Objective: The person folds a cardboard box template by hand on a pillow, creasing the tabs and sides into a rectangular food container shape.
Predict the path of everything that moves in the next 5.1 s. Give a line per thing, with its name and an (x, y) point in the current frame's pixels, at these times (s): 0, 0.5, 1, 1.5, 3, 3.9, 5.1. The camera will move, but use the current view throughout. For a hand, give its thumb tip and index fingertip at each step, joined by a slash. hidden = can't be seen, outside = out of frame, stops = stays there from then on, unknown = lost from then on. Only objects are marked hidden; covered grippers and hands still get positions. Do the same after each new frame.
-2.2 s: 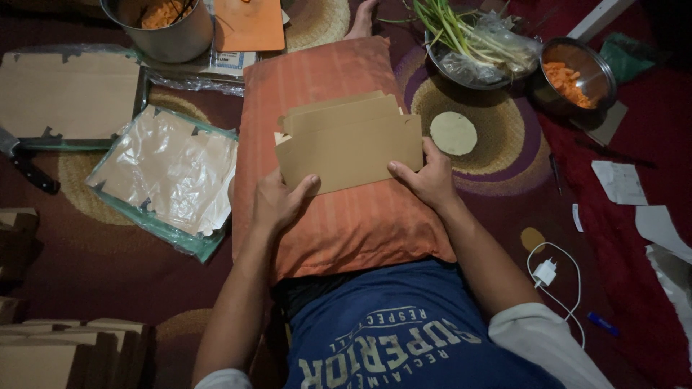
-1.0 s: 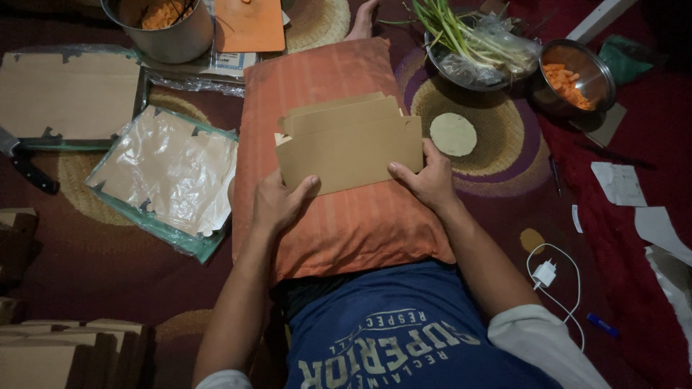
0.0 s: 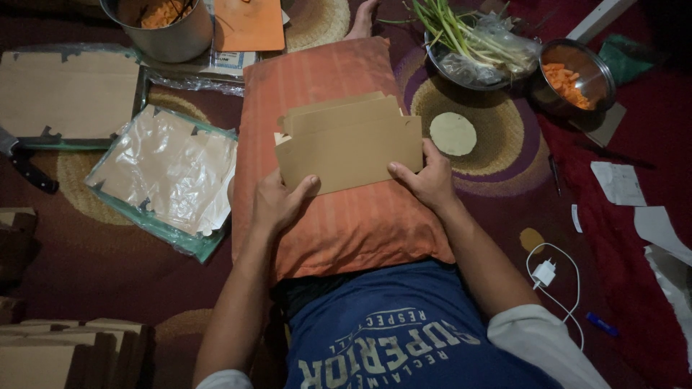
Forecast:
left hand: (313, 180)/(303, 179) (291, 180)/(288, 163) (291, 178)/(290, 162) (290, 178)/(290, 164) (310, 180)/(307, 161) (300, 177)/(282, 155) (298, 176)/(283, 154)
right hand: (391, 164)/(408, 150) (404, 163)/(425, 140) (408, 160)/(432, 136) (406, 161)/(428, 137) (392, 172)/(392, 150) (396, 168)/(408, 140) (393, 166)/(404, 146)

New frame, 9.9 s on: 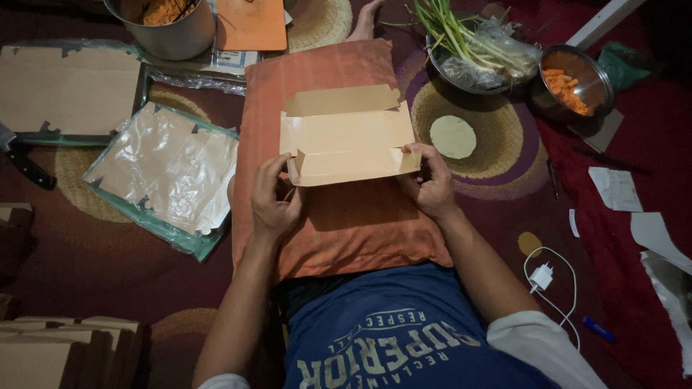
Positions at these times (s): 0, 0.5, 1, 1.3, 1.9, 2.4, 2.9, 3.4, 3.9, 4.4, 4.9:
left hand: (302, 177)/(287, 156) (302, 177)/(286, 155) (302, 178)/(287, 157) (302, 178)/(287, 157) (299, 178)/(287, 157) (299, 179)/(286, 157) (301, 178)/(286, 156) (300, 178)/(286, 156) (300, 177)/(285, 156) (301, 178)/(286, 162) (290, 176)/(278, 181)

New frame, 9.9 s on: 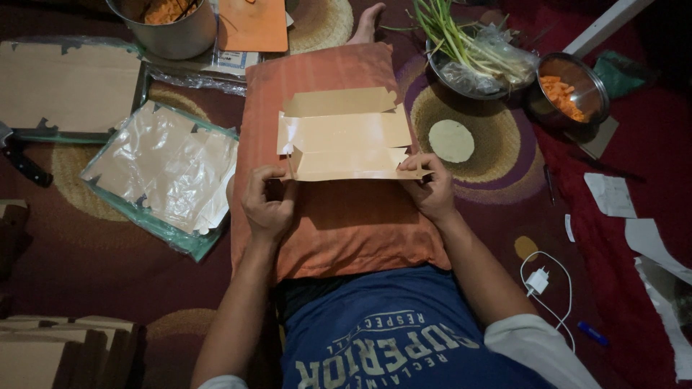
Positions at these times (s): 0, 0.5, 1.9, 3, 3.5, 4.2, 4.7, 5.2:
left hand: (289, 177)/(283, 173) (291, 177)/(283, 173) (289, 178)/(283, 174) (289, 176)/(281, 173) (288, 178)/(280, 173) (310, 181)/(295, 158) (309, 190)/(312, 181) (290, 189)/(260, 171)

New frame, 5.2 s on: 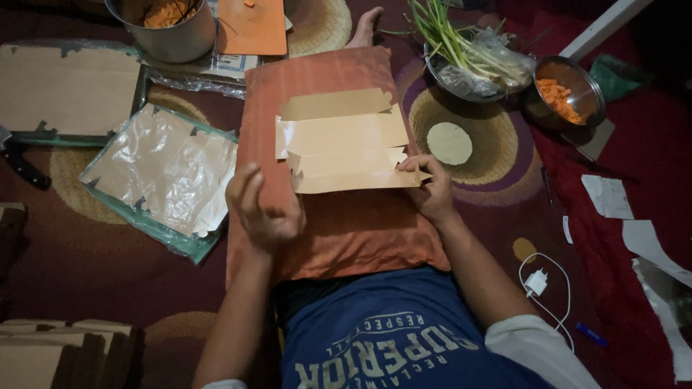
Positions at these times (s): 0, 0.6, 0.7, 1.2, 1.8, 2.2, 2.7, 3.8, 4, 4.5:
brown cardboard box template: (344, 139) (312, 113) (302, 91) (312, 94) (309, 97) (308, 86) (299, 76) stops
left hand: (290, 191)/(260, 174) (364, 142)/(371, 118) (363, 105)/(367, 90) (339, 131)/(329, 123) (341, 150)/(338, 147) (339, 148)/(337, 142) (332, 144)/(331, 139) (336, 146)/(340, 147) (335, 153)/(338, 147) (332, 154)/(335, 157)
right hand: (394, 178)/(408, 169) (377, 138)/(371, 122) (365, 100)/(364, 89) (346, 130)/(345, 118) (351, 131)/(362, 121) (351, 134)/(359, 118) (344, 144)/(343, 133) (340, 147)/(341, 141) (343, 146)/(343, 140) (345, 145)/(346, 139)

